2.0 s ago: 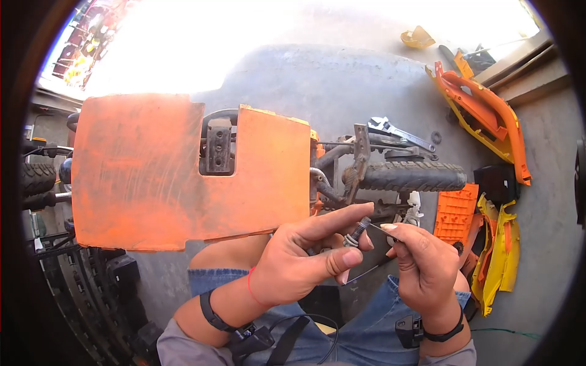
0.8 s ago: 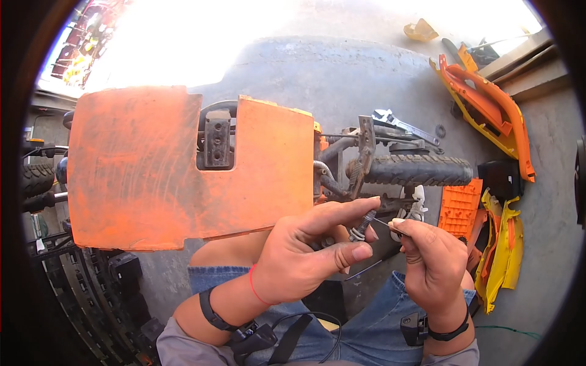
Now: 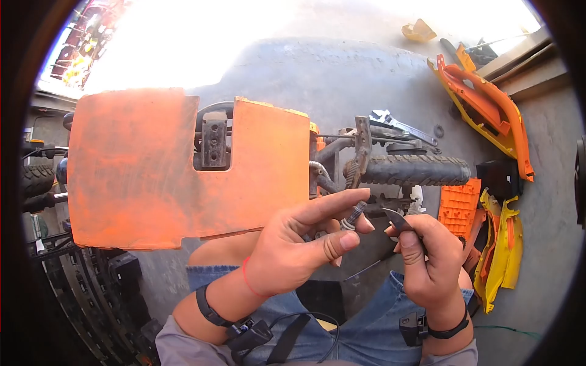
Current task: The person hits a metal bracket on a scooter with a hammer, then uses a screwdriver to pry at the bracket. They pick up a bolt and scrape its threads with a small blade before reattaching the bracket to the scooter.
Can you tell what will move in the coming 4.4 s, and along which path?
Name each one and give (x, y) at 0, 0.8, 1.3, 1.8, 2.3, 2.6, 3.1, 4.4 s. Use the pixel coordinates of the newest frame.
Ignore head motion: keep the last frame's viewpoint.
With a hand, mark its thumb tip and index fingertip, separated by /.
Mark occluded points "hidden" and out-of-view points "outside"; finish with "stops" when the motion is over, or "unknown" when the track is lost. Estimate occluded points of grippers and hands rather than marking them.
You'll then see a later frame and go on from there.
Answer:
metal bolt with washers: (353, 216) (360, 214) (357, 208) (362, 215) (359, 214) (358, 212) (361, 209) (368, 209)
small dark blade: (398, 222) (389, 223) (398, 223) (382, 228) (373, 227) (372, 225) (371, 223) (377, 224)
left hand: (356, 239)/(360, 192) (352, 226)/(366, 194) (335, 201)/(363, 198) (343, 202)/(369, 211) (339, 195)/(367, 211) (338, 196)/(365, 210) (344, 205)/(362, 210) (359, 220)/(362, 206)
right hand: (401, 234)/(401, 224) (390, 235)/(389, 227) (394, 235)/(392, 216) (383, 244)/(381, 204) (380, 249)/(378, 203) (380, 246)/(375, 202) (378, 241)/(375, 201) (383, 241)/(379, 202)

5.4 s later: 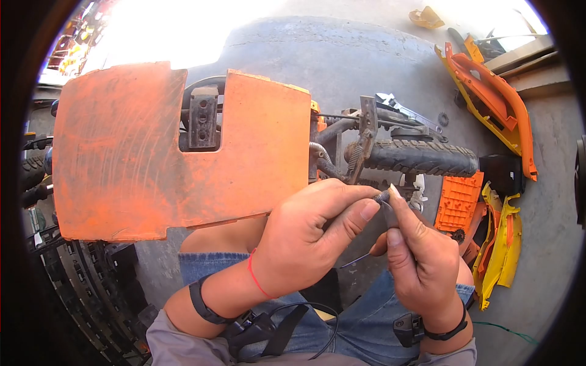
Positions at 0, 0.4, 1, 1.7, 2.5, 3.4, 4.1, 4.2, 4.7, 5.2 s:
metal bolt with washers: (381, 197) (375, 195) (380, 198) (379, 200) (375, 197) (369, 198) (347, 201) stops
small dark blade: (390, 216) (421, 199) (390, 217) (387, 216) (385, 213) (381, 208) (358, 206) stops
left hand: (370, 210)/(371, 196) (363, 200)/(369, 196) (363, 200)/(373, 197) (370, 215)/(371, 197) (369, 214)/(369, 190) (366, 210)/(364, 192) (343, 207)/(341, 197) (343, 206)/(342, 197) (345, 205)/(343, 199) (348, 206)/(345, 201)
right hand: (394, 233)/(390, 191) (415, 221)/(415, 181) (392, 233)/(392, 193) (393, 232)/(391, 194) (393, 230)/(391, 191) (391, 223)/(389, 194) (365, 218)/(366, 208) (361, 219)/(362, 204) stops

